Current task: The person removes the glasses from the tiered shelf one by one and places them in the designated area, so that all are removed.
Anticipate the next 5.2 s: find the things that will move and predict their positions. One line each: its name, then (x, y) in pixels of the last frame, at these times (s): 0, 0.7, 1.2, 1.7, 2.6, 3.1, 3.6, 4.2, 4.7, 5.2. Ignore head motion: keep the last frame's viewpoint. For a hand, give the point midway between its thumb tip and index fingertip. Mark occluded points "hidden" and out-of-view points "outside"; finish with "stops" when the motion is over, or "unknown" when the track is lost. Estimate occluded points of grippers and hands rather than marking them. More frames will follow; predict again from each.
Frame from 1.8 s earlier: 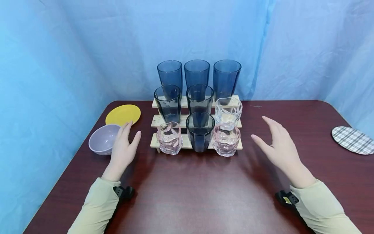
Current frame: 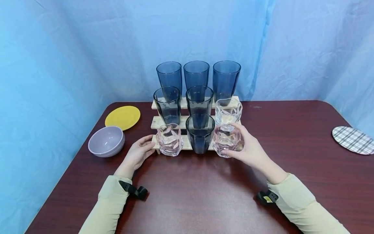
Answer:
pink faceted glass: (226, 141) (227, 142) (228, 142) (235, 144) (272, 130) (289, 128) (302, 122) (309, 120) stops
right hand: (229, 137) (229, 138) (229, 139) (236, 141) (277, 128) (290, 123) (301, 117) (310, 116) (313, 117) (315, 116)

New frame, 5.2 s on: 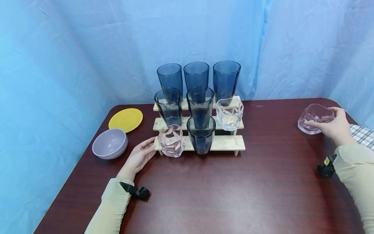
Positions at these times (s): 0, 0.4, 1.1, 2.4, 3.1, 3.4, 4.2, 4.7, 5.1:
right hand: (319, 114) (322, 113) (319, 106) (255, 129) (236, 135) (229, 135) (213, 133) (208, 129) (207, 129)

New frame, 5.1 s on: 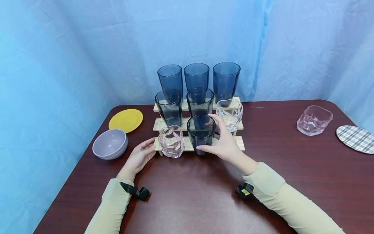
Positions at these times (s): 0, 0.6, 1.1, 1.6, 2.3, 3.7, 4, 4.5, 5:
dark smoky tumbler: (201, 135) (201, 135) (201, 136) (204, 138) (215, 142) (252, 144) (260, 143) (269, 142) (272, 140)
right hand: (206, 130) (205, 130) (206, 132) (208, 133) (220, 137) (255, 140) (264, 139) (272, 137) (275, 134)

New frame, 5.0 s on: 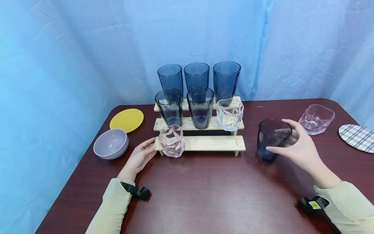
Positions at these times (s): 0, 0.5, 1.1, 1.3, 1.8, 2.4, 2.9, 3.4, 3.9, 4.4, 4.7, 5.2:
dark smoky tumbler: (273, 140) (282, 131) (286, 123) (288, 120) (289, 117) (289, 115) (288, 112) stops
right hand: (276, 134) (287, 125) (292, 116) (293, 114) (294, 110) (295, 109) (294, 106) (293, 105) (293, 104) (295, 105) (298, 109) (291, 117)

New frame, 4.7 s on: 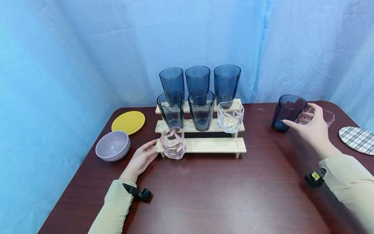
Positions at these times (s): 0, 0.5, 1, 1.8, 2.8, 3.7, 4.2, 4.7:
right hand: (298, 111) (291, 119) (272, 126) (240, 136) (192, 140) (182, 136) (174, 139) (174, 138)

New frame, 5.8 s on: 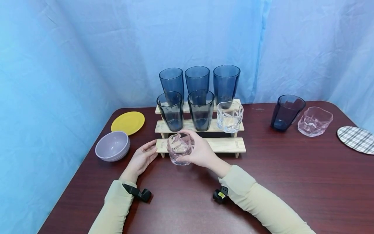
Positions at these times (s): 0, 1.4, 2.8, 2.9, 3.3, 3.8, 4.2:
pink faceted glass: (181, 149) (209, 142) (265, 135) (266, 135) (263, 132) (258, 126) (256, 123)
right hand: (181, 145) (209, 138) (267, 129) (268, 129) (264, 126) (260, 122) (258, 119)

